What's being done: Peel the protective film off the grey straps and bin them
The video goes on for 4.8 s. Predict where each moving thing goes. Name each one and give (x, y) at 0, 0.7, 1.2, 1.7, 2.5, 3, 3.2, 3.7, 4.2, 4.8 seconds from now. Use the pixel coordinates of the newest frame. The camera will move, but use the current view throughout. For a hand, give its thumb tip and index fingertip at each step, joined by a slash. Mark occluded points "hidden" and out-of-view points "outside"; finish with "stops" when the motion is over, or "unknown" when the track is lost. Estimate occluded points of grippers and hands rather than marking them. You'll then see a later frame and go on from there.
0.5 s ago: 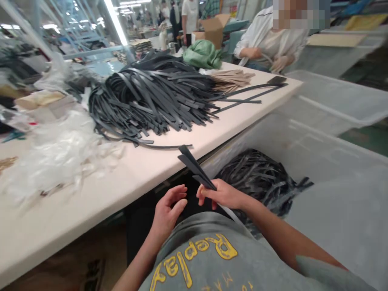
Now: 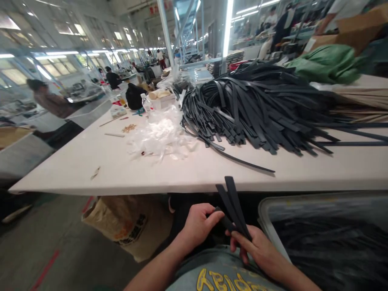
bunch of dark grey straps: (234, 212) (247, 210) (250, 208) (215, 179) (190, 179) (186, 189) (186, 190) (186, 198) (190, 199) (221, 205)
clear plastic film sleeve: hidden hidden (165, 148) (192, 193) (194, 209) (195, 214) (195, 214) (194, 210) (197, 214) (194, 193)
left hand: (222, 213)/(220, 226) (159, 161)/(158, 160) (164, 155)/(166, 159) (202, 212)/(202, 218) (195, 209)/(195, 213) (198, 212)/(198, 214) (195, 208)/(198, 209) (204, 225)/(200, 230) (206, 229)/(205, 234) (200, 193)/(201, 198)
right hand: (231, 230)/(226, 238) (236, 222)/(232, 236) (239, 221)/(234, 233) (209, 196)/(203, 201) (193, 197)/(192, 200) (195, 203)/(196, 210) (196, 204)/(198, 210) (198, 205)/(197, 211) (199, 204)/(198, 209) (222, 226)/(224, 242)

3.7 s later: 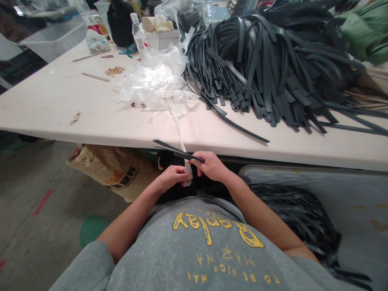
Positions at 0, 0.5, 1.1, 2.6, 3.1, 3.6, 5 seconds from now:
bunch of dark grey straps: (180, 153) (185, 154) (215, 162) hidden hidden (158, 187) (164, 176)
clear plastic film sleeve: (187, 164) (189, 168) (189, 148) (183, 121) hidden hidden (146, 170)
single grey strap: hidden hidden (204, 167) (193, 138) (155, 158) (108, 182) (155, 172)
left hand: (194, 177)/(189, 181) (195, 180)/(194, 184) (197, 149)/(195, 154) (205, 148)/(207, 150) unknown
right hand: (191, 160)/(190, 166) (193, 159)/(190, 164) (212, 178)/(210, 191) unknown

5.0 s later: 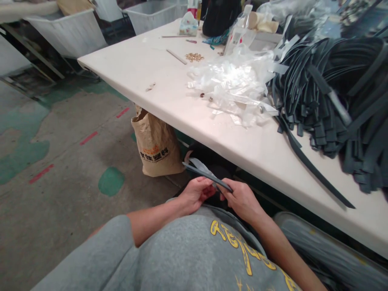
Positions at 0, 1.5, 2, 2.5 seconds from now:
clear plastic film sleeve: (195, 162) (216, 173) (205, 166) (193, 160)
single grey strap: (203, 169) (218, 177) (206, 174) (193, 170)
left hand: (215, 181)/(213, 181) (221, 175)/(217, 180) unknown

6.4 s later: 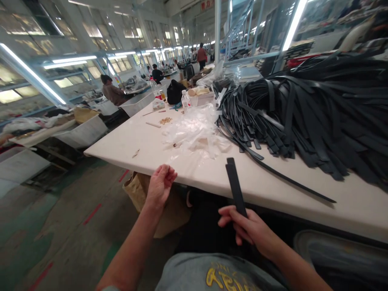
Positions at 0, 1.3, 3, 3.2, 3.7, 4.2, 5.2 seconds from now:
bunch of dark grey straps: (236, 192) (207, 169) hidden (212, 172) (236, 175) (203, 199) (196, 207)
clear plastic film sleeve: (185, 172) (194, 183) hidden (208, 200) (167, 121) (94, 169) (154, 202)
left hand: (167, 166)/(167, 170) (198, 203)/(198, 210) unknown
right hand: (227, 208)/(217, 213) (196, 187)/(193, 196) unknown

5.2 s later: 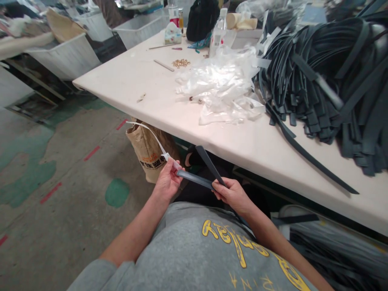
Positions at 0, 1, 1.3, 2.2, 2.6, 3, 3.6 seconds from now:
bunch of dark grey straps: (212, 168) (207, 180) (210, 184) (223, 187) (220, 189) (221, 182) (204, 189)
clear plastic film sleeve: (165, 154) (167, 159) (180, 160) (196, 168) (195, 169) (189, 166) (176, 168)
left hand: (171, 159)/(174, 162) (189, 170)/(186, 173) (203, 177)/(202, 178) (213, 178)/(212, 179) (216, 180)/(215, 182) (211, 178)/(211, 177) (183, 166)/(185, 165)
right hand: (211, 183)/(215, 193) (210, 183)/(211, 194) (216, 190)/(221, 202) (233, 191)/(234, 201) (232, 195)/(235, 200) (227, 185)/(230, 195) (210, 193)/(214, 203)

